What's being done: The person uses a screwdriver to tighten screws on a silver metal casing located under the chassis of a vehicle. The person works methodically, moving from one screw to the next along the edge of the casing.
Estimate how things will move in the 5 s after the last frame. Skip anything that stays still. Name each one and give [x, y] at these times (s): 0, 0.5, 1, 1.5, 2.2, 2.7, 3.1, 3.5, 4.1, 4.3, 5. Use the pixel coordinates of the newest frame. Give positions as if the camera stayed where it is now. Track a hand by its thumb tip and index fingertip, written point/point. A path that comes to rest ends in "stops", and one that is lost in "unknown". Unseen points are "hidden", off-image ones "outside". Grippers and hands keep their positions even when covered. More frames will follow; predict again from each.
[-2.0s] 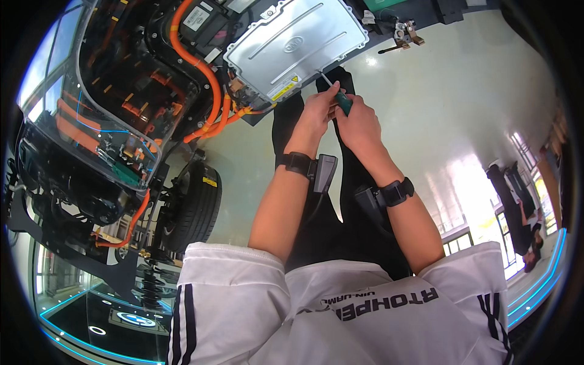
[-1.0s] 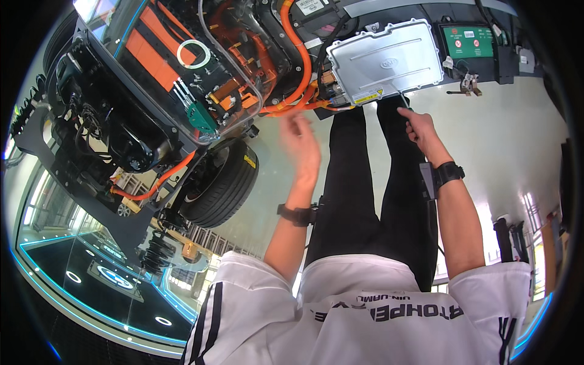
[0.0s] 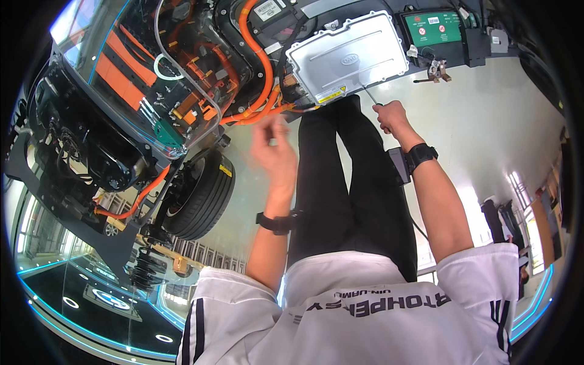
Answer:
green-handled screwdriver: [378, 105] [400, 153] [391, 157] [372, 152] [357, 127] [354, 124] stops
small silver screw: [279, 111] [357, 114] [360, 122] [347, 119] [343, 99] [342, 96] [347, 98] stops
left hand: [277, 117]/[277, 118] [353, 112]/[358, 113] [356, 119]/[363, 121] [342, 115]/[349, 117] [340, 99]/[345, 98] [339, 96]/[345, 96] [343, 101]/[358, 107] [349, 109]/[354, 115] [353, 113]/[361, 116] [352, 109]/[360, 114] [350, 108]/[360, 116]
right hand: [375, 106]/[381, 117] [404, 163]/[402, 156] [395, 166]/[394, 154] [376, 161]/[382, 152] [361, 135]/[366, 130] [355, 130]/[360, 127] [352, 119]/[345, 124] [354, 121]/[346, 126] [359, 122]/[354, 128] stops

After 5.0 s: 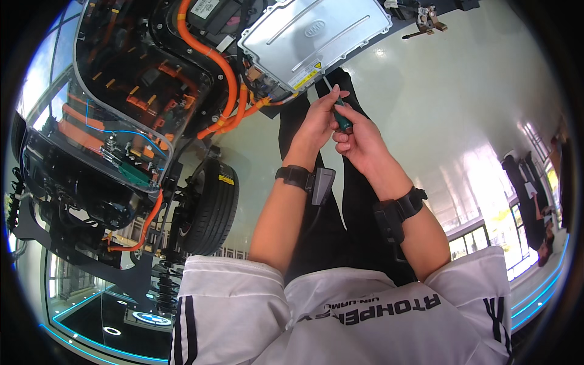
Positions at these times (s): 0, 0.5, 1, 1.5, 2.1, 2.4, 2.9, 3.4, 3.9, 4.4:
right hand: [344, 104]/[338, 112] [345, 105]/[340, 115] [342, 107]/[339, 119] [346, 109]/[340, 122] [348, 107]/[343, 123] [350, 105]/[343, 120] [348, 103]/[340, 121] [354, 103]/[346, 121] [352, 106]/[344, 122] [351, 104]/[339, 120]

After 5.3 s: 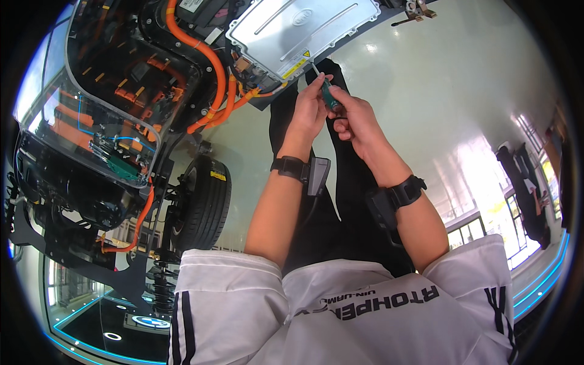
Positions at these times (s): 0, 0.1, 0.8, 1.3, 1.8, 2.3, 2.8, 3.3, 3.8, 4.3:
green-handled screwdriver: [325, 89] [328, 89] [328, 86] [327, 86] [329, 78] [336, 78] [332, 80] [331, 78] [330, 131] [355, 131]
small silver screw: hidden hidden hidden hidden hidden hidden [146, 149] [209, 119] [283, 96] [304, 97]
left hand: [318, 75]/[332, 78] [319, 75]/[334, 79] [322, 75]/[337, 80] [321, 75]/[335, 81] [250, 117]/[250, 114] [150, 154]/[144, 159] [147, 151]/[148, 151] [261, 128]/[261, 127] [278, 98]/[286, 98] [299, 97]/[308, 98]
right hand: [341, 88]/[333, 105] [342, 88]/[335, 106] [338, 93]/[334, 107] [331, 94]/[330, 103] [335, 81]/[346, 82] [334, 80]/[339, 88] [328, 82]/[334, 95] [330, 71]/[320, 80] [331, 139]/[328, 145] [360, 141]/[361, 130]

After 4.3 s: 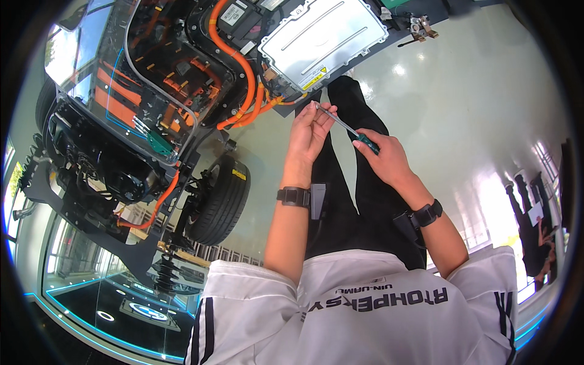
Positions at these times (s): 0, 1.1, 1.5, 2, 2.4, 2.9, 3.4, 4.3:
green-handled screwdriver: [356, 134] [337, 130] [330, 119] [327, 119] [318, 116] [314, 117] [309, 128] [304, 130]
small silver screw: [316, 104] [319, 104] [315, 94] [314, 95] [305, 93] [299, 96] [292, 111] [287, 109]
left hand: [312, 104]/[319, 105] [314, 101]/[320, 102] [311, 93]/[318, 92] [310, 93]/[317, 92] [311, 107]/[324, 107] [313, 108]/[318, 110] [306, 122]/[311, 123] [280, 108]/[293, 110]
right hand: [358, 142]/[362, 134] [339, 141]/[344, 129] [331, 129]/[334, 121] [326, 128]/[328, 121] [319, 112]/[313, 119] [314, 130]/[315, 132] [314, 138]/[320, 141] [307, 142]/[313, 141]

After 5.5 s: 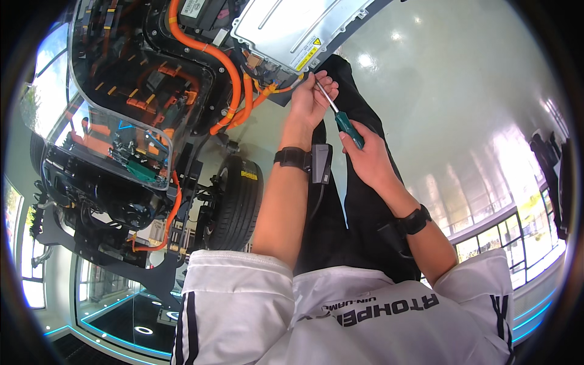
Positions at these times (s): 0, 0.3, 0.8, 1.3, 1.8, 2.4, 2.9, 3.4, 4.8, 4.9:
green-handled screwdriver: [339, 113] [333, 108] [328, 104] [321, 101] [319, 98] [322, 97] [320, 94] [319, 96] [326, 96] [324, 94]
small silver screw: [313, 76] [309, 75] [307, 74] [306, 72] [300, 73] stops
left hand: [308, 73]/[324, 73] [308, 73]/[316, 71] [302, 71]/[313, 67] [314, 89]/[330, 95] [317, 88]/[330, 91] [322, 86]/[337, 90] [314, 83]/[330, 89] [315, 87]/[330, 91] [316, 85]/[335, 86] [315, 83]/[334, 85]
right hand: [343, 134]/[347, 128] [337, 126]/[339, 124] [329, 119]/[332, 123] [324, 100]/[318, 113] [325, 98]/[317, 112] [325, 98]/[320, 114] [327, 96]/[317, 111] [322, 101]/[318, 115] [334, 94]/[328, 114] [334, 96]/[329, 115]

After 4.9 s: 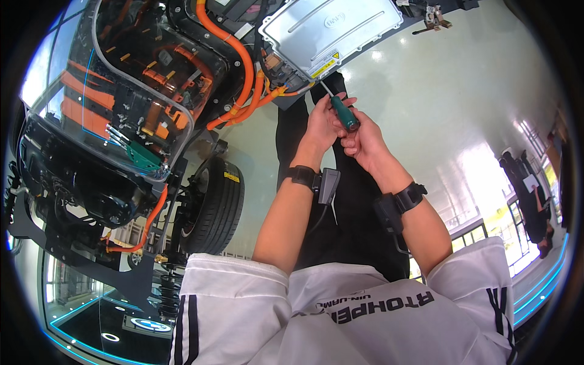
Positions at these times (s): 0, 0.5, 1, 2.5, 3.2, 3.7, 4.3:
right hand: [350, 106]/[342, 123] [343, 109]/[341, 122] [336, 112]/[342, 118] [335, 117]/[340, 118] [348, 106]/[340, 120] [343, 110]/[340, 123] [342, 112]/[337, 121]

